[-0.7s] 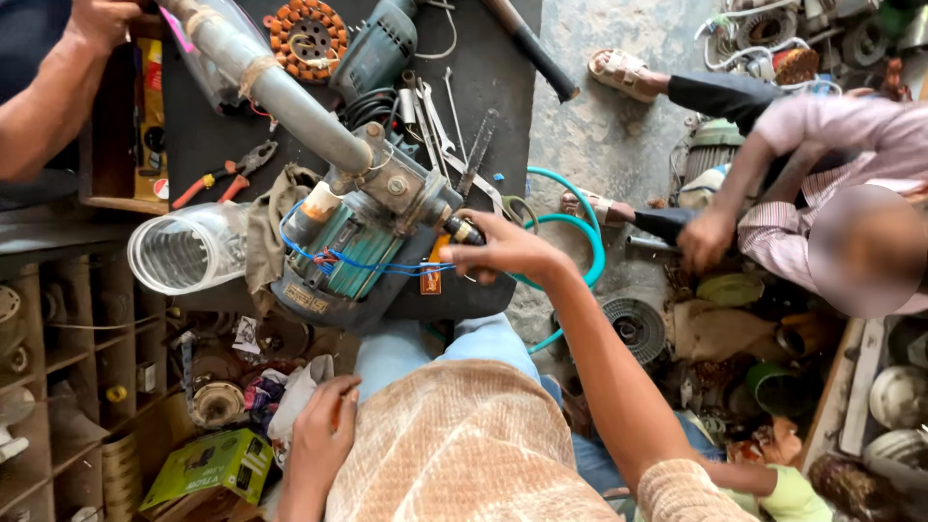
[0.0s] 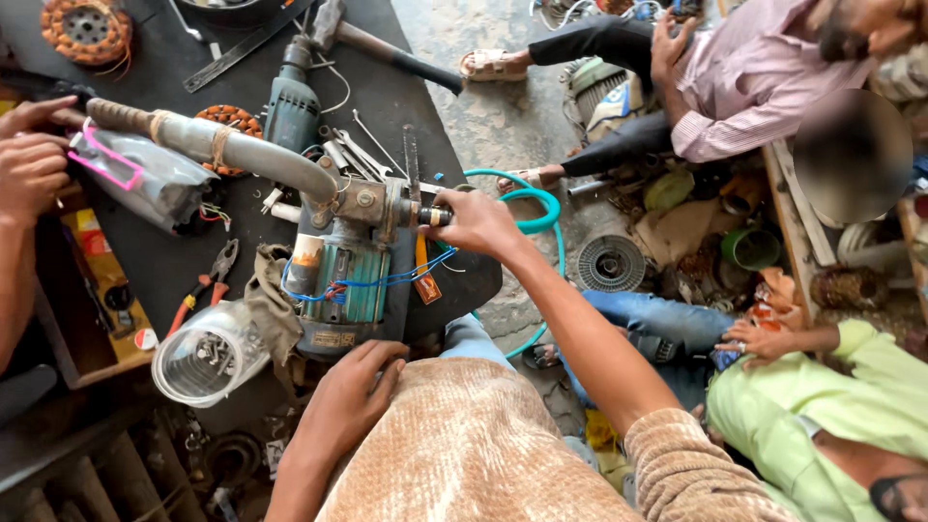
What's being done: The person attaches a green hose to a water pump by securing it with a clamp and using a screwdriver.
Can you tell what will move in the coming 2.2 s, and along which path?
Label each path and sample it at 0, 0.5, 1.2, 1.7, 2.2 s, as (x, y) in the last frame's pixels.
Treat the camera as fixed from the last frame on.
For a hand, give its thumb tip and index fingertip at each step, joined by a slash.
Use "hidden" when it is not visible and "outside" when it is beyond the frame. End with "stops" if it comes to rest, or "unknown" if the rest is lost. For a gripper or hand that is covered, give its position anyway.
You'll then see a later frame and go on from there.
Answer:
green hose: (548, 216) (531, 254) (549, 228) (523, 228) (523, 228)
blue pump wire: (403, 276) (403, 276) (403, 276) (442, 300) (475, 339)
left hand: (402, 367)/(403, 352) (371, 384)/(376, 369) (343, 383)/(348, 368) (359, 381)/(367, 365) (463, 349)/(448, 340)
right hand: (430, 233)/(444, 215) (540, 276)/(552, 264) (536, 262)/(567, 230) (455, 308)/(464, 301) (478, 326)/(492, 325)

